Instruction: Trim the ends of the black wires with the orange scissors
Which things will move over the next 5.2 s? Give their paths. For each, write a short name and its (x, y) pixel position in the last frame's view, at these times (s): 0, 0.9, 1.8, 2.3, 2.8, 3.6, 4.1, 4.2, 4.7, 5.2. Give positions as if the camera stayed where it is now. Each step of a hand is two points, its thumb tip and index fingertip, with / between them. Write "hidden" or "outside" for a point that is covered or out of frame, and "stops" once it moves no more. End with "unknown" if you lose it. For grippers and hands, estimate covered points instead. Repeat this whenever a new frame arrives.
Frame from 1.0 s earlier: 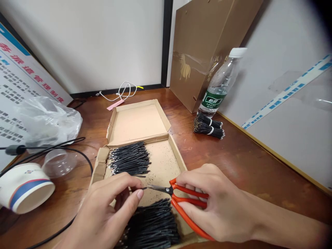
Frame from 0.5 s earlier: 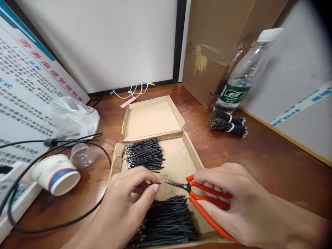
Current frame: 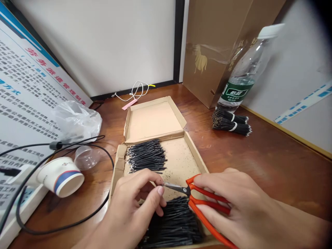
right hand: (202, 193)/(199, 201) (199, 191)/(201, 205) (201, 196)/(205, 211) (202, 196)/(202, 208) (202, 199)/(199, 203) (200, 198)/(194, 199) (200, 195)/(199, 204) (200, 195)/(198, 203) (199, 196)/(196, 199) (199, 195)/(197, 203)

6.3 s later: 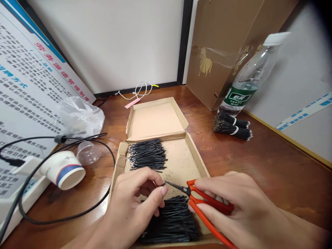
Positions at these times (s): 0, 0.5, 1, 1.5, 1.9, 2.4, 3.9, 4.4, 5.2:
orange-handled scissors: (199, 198) (204, 183) (204, 181) (201, 179) (201, 178) (201, 181) (200, 202) stops
short black wire: (161, 185) (154, 180) (151, 175) (148, 171) stops
short black wire: hidden hidden hidden hidden (165, 191) (158, 181) (161, 190) stops
left hand: (164, 187)/(163, 194) (152, 177)/(156, 184) (148, 171)/(149, 177) (159, 194)/(159, 208) (156, 190)/(160, 195) (159, 184)/(154, 202) (167, 191)/(172, 205) (166, 190)/(170, 206) (166, 189)/(168, 208)
right hand: (197, 196)/(211, 214) (200, 180)/(205, 190) (197, 179)/(204, 187) (197, 177)/(198, 179) (196, 175)/(196, 178) (194, 180)/(194, 182) (197, 201)/(199, 207) (199, 202)/(210, 218) (203, 202)/(209, 214)

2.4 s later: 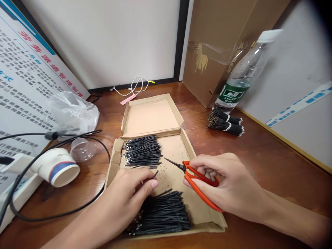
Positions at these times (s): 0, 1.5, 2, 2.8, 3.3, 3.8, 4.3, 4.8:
orange-handled scissors: (193, 176) (192, 195) (192, 198) (193, 197) (193, 193) (191, 194) stops
short black wire: (153, 177) (155, 185) stops
left hand: (154, 179)/(148, 196) (161, 186)/(166, 199) (160, 185)/(163, 200) (159, 184)/(162, 202) (158, 185)/(163, 202) (158, 184)/(163, 201) (158, 183)/(168, 195) (160, 183)/(165, 198)
right hand: (187, 175)/(187, 176) (189, 194)/(191, 199) (191, 195)/(200, 209) (194, 195)/(199, 206) (192, 191)/(200, 206) (197, 190)/(196, 206) (194, 195)/(197, 209) (192, 194)/(194, 205)

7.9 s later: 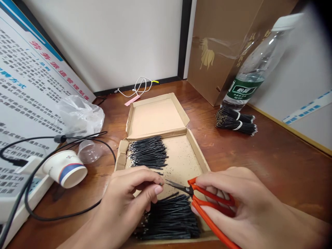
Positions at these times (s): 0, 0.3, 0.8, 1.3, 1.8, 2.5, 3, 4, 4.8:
orange-handled scissors: (201, 198) (198, 200) (198, 201) (199, 198) (203, 181) (201, 179) (200, 184) (199, 195) (199, 196)
short black wire: (158, 183) (160, 186) (160, 186) (159, 185) (157, 173) hidden hidden hidden hidden
short black wire: hidden hidden hidden hidden hidden (166, 189) (161, 178) stops
left hand: (158, 183)/(165, 192) (161, 185)/(165, 195) (162, 186)/(166, 194) (160, 184)/(162, 192) (153, 168)/(157, 172) (160, 187)/(161, 199) (159, 178)/(165, 184) (163, 182)/(168, 193) (164, 180)/(168, 194)
right hand: (201, 194)/(197, 195) (200, 198)/(193, 198) (200, 199)/(194, 202) (201, 195)/(199, 204) (198, 178)/(198, 181) (199, 176)/(196, 178) (197, 181)/(196, 186) (197, 194)/(218, 211) (198, 193)/(208, 209)

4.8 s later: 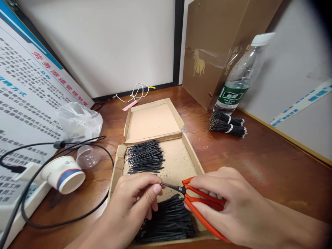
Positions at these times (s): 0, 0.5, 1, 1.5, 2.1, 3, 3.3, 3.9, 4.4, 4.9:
orange-handled scissors: (194, 196) (193, 195) (193, 183) (195, 174) (196, 191) (196, 197) stops
left hand: (161, 182)/(165, 196) (160, 182)/(162, 195) (153, 179)/(158, 184) (166, 195)/(169, 196) (158, 184)/(158, 194) (161, 185)/(164, 193) (161, 183)/(163, 196) (161, 183)/(164, 198) (159, 182)/(163, 197) (158, 181)/(162, 197)
right hand: (193, 193)/(202, 209) (190, 192)/(200, 208) (191, 179)/(193, 191) (191, 172)/(191, 179) (192, 189)/(193, 192) (195, 194)/(216, 215) (196, 195)/(204, 210) (195, 194)/(206, 210) (193, 195)/(208, 211) (193, 193)/(210, 210)

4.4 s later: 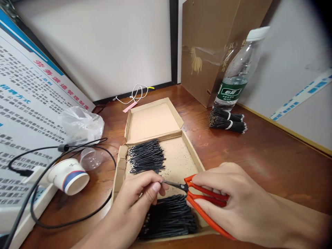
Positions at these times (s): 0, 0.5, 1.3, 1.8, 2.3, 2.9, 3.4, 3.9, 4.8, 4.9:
orange-handled scissors: (196, 194) (197, 193) (196, 194) (196, 194) (196, 195) (197, 193) (196, 194) (196, 195) (199, 178) (199, 177)
short black wire: (159, 182) (159, 181) (159, 181) (159, 181) (159, 182) (160, 182) (160, 183) (161, 183) (156, 174) (156, 173)
left hand: (160, 180)/(165, 196) (159, 180)/(164, 195) (159, 179)/(162, 197) (160, 180)/(162, 198) (162, 182)/(163, 192) (163, 181)/(163, 191) (161, 182)/(162, 192) (163, 183)/(165, 190) (152, 171)/(154, 175) (152, 167)/(153, 169)
right hand: (194, 192)/(209, 208) (193, 190)/(210, 206) (194, 190)/(210, 208) (193, 192)/(214, 209) (195, 195)/(195, 203) (195, 193)/(200, 205) unknown

